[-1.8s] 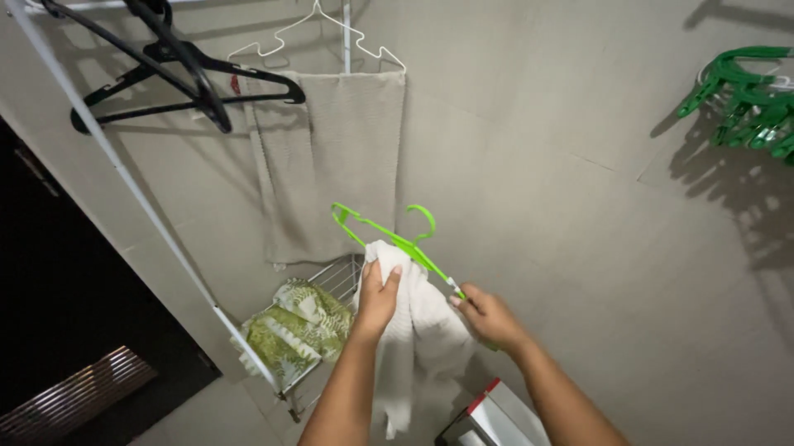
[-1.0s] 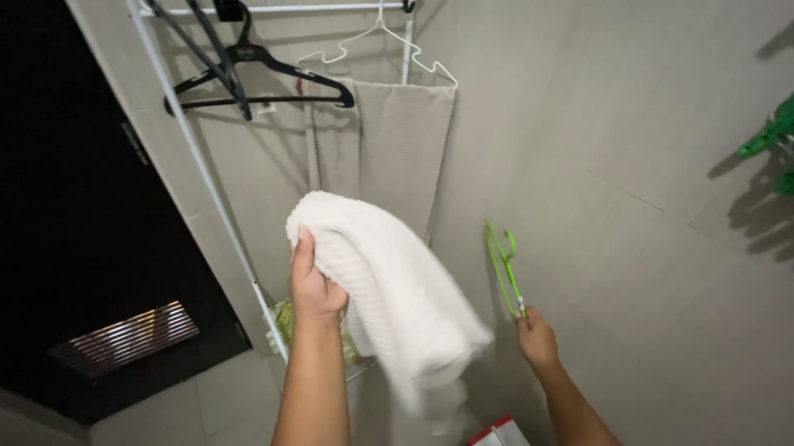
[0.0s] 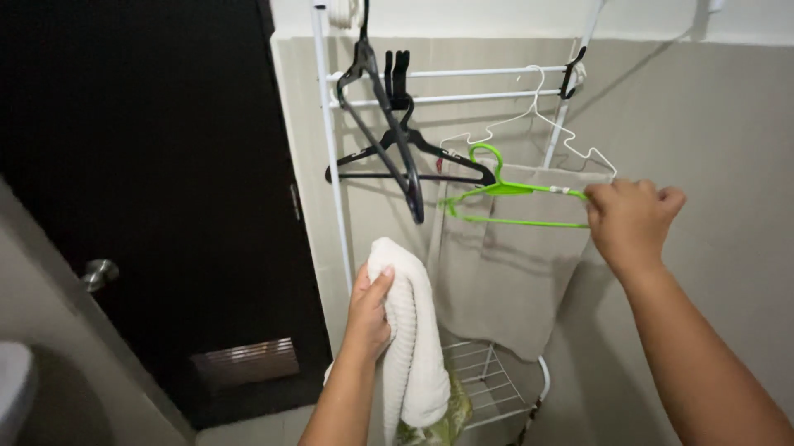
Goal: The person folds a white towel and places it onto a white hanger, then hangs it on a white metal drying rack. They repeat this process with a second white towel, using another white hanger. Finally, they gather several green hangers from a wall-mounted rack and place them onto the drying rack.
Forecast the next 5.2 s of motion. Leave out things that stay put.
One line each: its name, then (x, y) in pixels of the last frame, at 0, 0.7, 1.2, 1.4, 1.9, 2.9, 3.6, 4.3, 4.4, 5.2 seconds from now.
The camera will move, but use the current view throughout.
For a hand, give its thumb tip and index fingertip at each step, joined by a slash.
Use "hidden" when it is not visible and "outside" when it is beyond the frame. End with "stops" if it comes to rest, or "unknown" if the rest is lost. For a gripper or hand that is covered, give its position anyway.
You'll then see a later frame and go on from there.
white ribbed towel: (412, 341) (451, 305) (464, 294) (449, 299) (441, 296) (466, 326) (525, 360) (531, 431) (545, 443) outside
lime green plastic hanger: (515, 198) (573, 173) (472, 135) (448, 143) (435, 154) (455, 157) stops
left hand: (388, 270)/(388, 253) (423, 243)/(420, 231) (417, 242)/(412, 228) (412, 244)/(407, 231) (401, 246)/(394, 233) (452, 274)/(448, 254) (467, 347)/(465, 336) (496, 365)/(531, 364) (510, 375)/(542, 376) (499, 371)/(508, 375)
right hand: (592, 202)/(590, 198) (644, 158)/(644, 152) (520, 132)/(521, 126) (491, 130)/(491, 130) (484, 147)/(475, 143) (480, 323)/(472, 342) (557, 305)/(556, 276) (586, 403)/(587, 396) (582, 424)/(572, 411) (714, 398)/(713, 372)

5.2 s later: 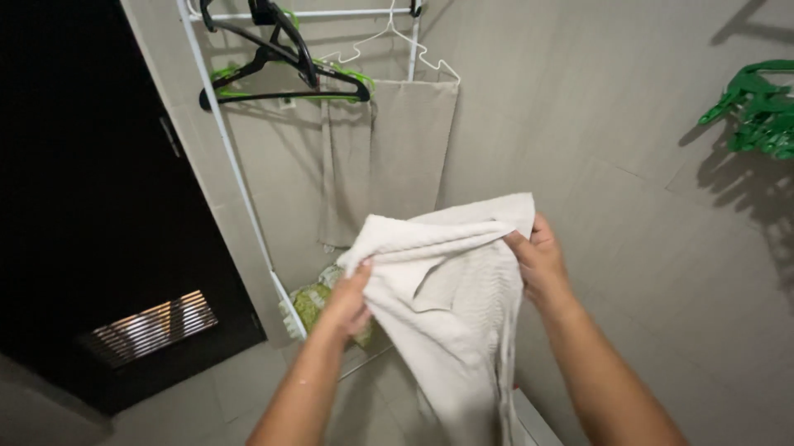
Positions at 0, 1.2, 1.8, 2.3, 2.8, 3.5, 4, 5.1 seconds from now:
white ribbed towel: (457, 304) (458, 276) (473, 296) (493, 332) (526, 303) (653, 378) outside outside
left hand: (369, 261)/(380, 264) (270, 211)/(263, 195) (283, 226)/(288, 228) (366, 235)/(375, 240) (352, 201)/(400, 180) (730, 315)/(739, 309) outside outside
right hand: (507, 228)/(508, 213) (667, 185)/(677, 183) (690, 217)/(691, 216) (690, 260)/(680, 257) (787, 270)/(765, 245) (765, 339)/(754, 314) outside outside

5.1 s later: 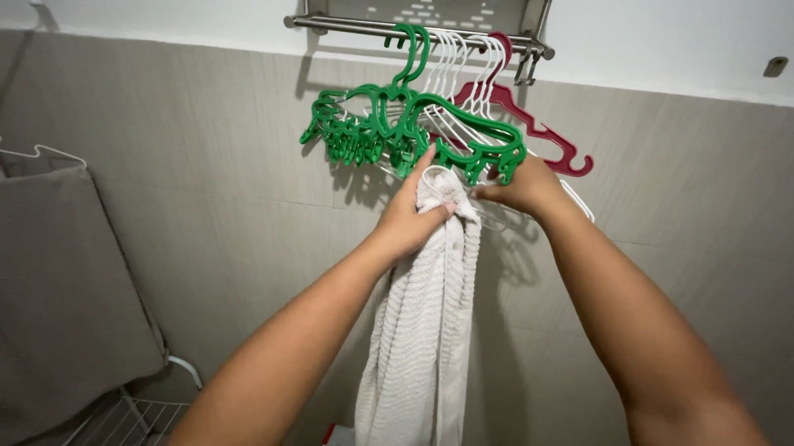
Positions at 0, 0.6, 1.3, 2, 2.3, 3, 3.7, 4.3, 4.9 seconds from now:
white ribbed towel: (422, 316) (396, 320) (404, 313) (392, 314) (391, 322) (416, 357) (421, 350) (412, 348) (428, 342)
white wire hanger: (469, 142) (468, 147) (450, 126) (444, 110) (491, 127) (569, 178) (550, 161) (564, 174) (586, 164)
left hand: (453, 207)/(432, 145) (436, 221)/(419, 157) (431, 214)/(409, 153) (425, 216)/(400, 155) (421, 231)/(399, 172) (453, 269)/(442, 217) (455, 253)/(435, 198) (453, 248)/(428, 192) (455, 243)/(427, 187)
right hand: (477, 196)/(485, 164) (508, 161)/(517, 147) (526, 136)/(530, 131) (522, 123)/(521, 127) (578, 159)/(571, 166) (642, 236)/(640, 245) (624, 198)/(621, 211) (659, 212)/(656, 221) (694, 209)/(693, 217)

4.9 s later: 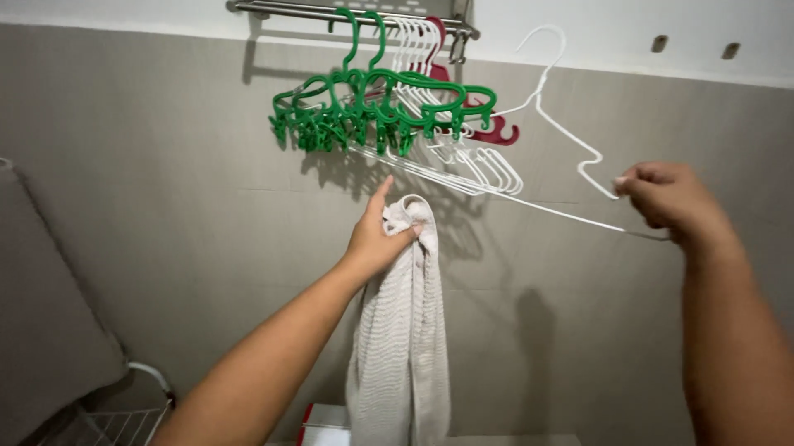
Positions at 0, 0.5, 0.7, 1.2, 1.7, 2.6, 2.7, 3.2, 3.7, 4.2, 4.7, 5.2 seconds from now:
white ribbed towel: (399, 325) (390, 318) (403, 317) (421, 321) (453, 339) (317, 434) (294, 444) outside outside outside outside outside
white wire hanger: (531, 149) (566, 111) (572, 106) (619, 138) (594, 228) (320, 273) (303, 269) (240, 345) (259, 322) (215, 327) (162, 361) (199, 329)
left hand: (419, 228)/(389, 177) (424, 221)/(393, 168) (431, 220)/(399, 168) (455, 224)/(430, 168) (494, 260)/(486, 212) (345, 319)/(254, 252) (322, 330)/(245, 257) (260, 391)/(269, 329) outside/(201, 379) (204, 432)/(161, 380) (205, 423)/(138, 387) outside/(119, 384)
right hand: (620, 184)/(620, 191) (681, 141)/(675, 152) (678, 139)/(678, 146) (748, 168)/(749, 178) (741, 244)/(742, 254) (396, 337)/(392, 336) (368, 328)/(368, 327) (308, 410)/(301, 375) (302, 389)/(296, 381) (290, 389)/(268, 362) (241, 418)/(234, 413) (260, 391)/(258, 386)

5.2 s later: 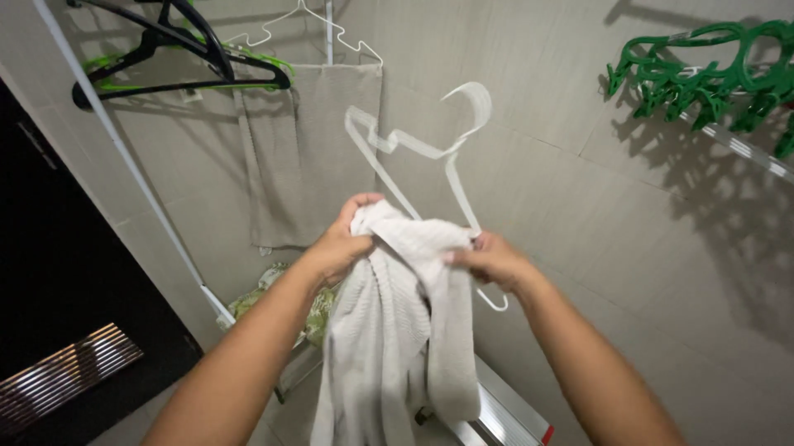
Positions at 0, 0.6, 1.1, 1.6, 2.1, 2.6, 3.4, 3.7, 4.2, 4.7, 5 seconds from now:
white ribbed towel: (399, 325) (398, 324) (397, 331) (369, 279) (363, 249) (383, 236) (366, 317) (377, 310) (379, 309) (370, 324) (387, 317)
white wire hanger: (432, 192) (481, 177) (436, 193) (435, 232) (433, 297) (427, 399) (398, 232) (392, 223) (366, 238) (424, 214) (426, 213)
left hand: (372, 245)/(381, 198) (400, 291)/(382, 253) (382, 290)/(397, 270) (392, 213)/(397, 206) (376, 181)/(394, 159) (373, 160)/(387, 132) (370, 229)/(375, 240) (367, 265)/(376, 246) (370, 246)/(380, 249) (276, 228)/(284, 218) (269, 229)/(276, 230)
right hand: (448, 255)/(446, 254) (458, 244)/(456, 234) (437, 251)/(441, 246) (439, 263)/(432, 271) (444, 312)/(447, 297) (425, 350)/(420, 357) (445, 245)/(438, 253) (454, 230)/(450, 240) (407, 278)/(411, 258) (480, 237)/(481, 230) (488, 227)/(486, 226)

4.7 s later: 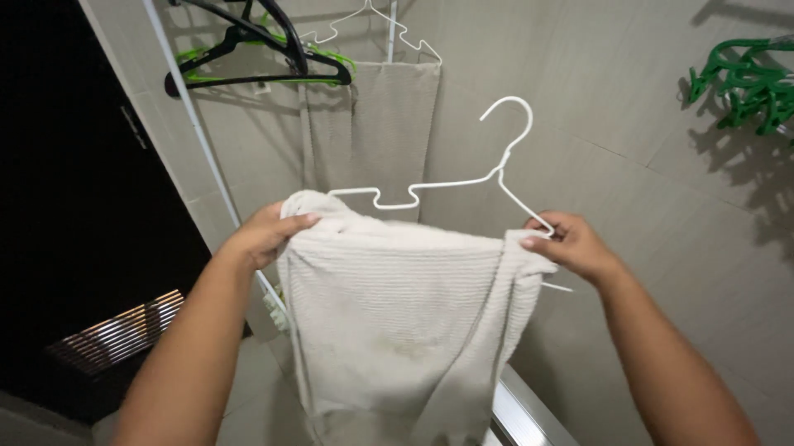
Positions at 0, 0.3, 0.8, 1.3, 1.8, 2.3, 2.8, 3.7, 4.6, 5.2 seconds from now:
white ribbed towel: (403, 322) (422, 316) (440, 315) (436, 317) (422, 312) (406, 293) (427, 313) (396, 327) (427, 307) (405, 308)
white wire hanger: (465, 213) (469, 212) (474, 207) (486, 191) (465, 168) (443, 170) (433, 188) (445, 211) (465, 177) (466, 174)
left hand: (317, 219)/(324, 209) (310, 219)/(316, 221) (358, 228)/(339, 180) (400, 217)/(397, 225) (385, 204)/(380, 213) (363, 215)/(353, 216) (340, 222)/(336, 228) (348, 229)/(341, 229) (341, 240)/(342, 230) (302, 245)/(313, 231)
right hand: (525, 241)/(525, 233) (535, 231)/(532, 229) (540, 219)/(536, 220) (528, 199)/(533, 187) (559, 187)/(585, 162) (471, 226)/(478, 222) (562, 219)/(556, 217) (488, 203)/(498, 213) (517, 170)/(531, 197) (520, 164)/(534, 189)

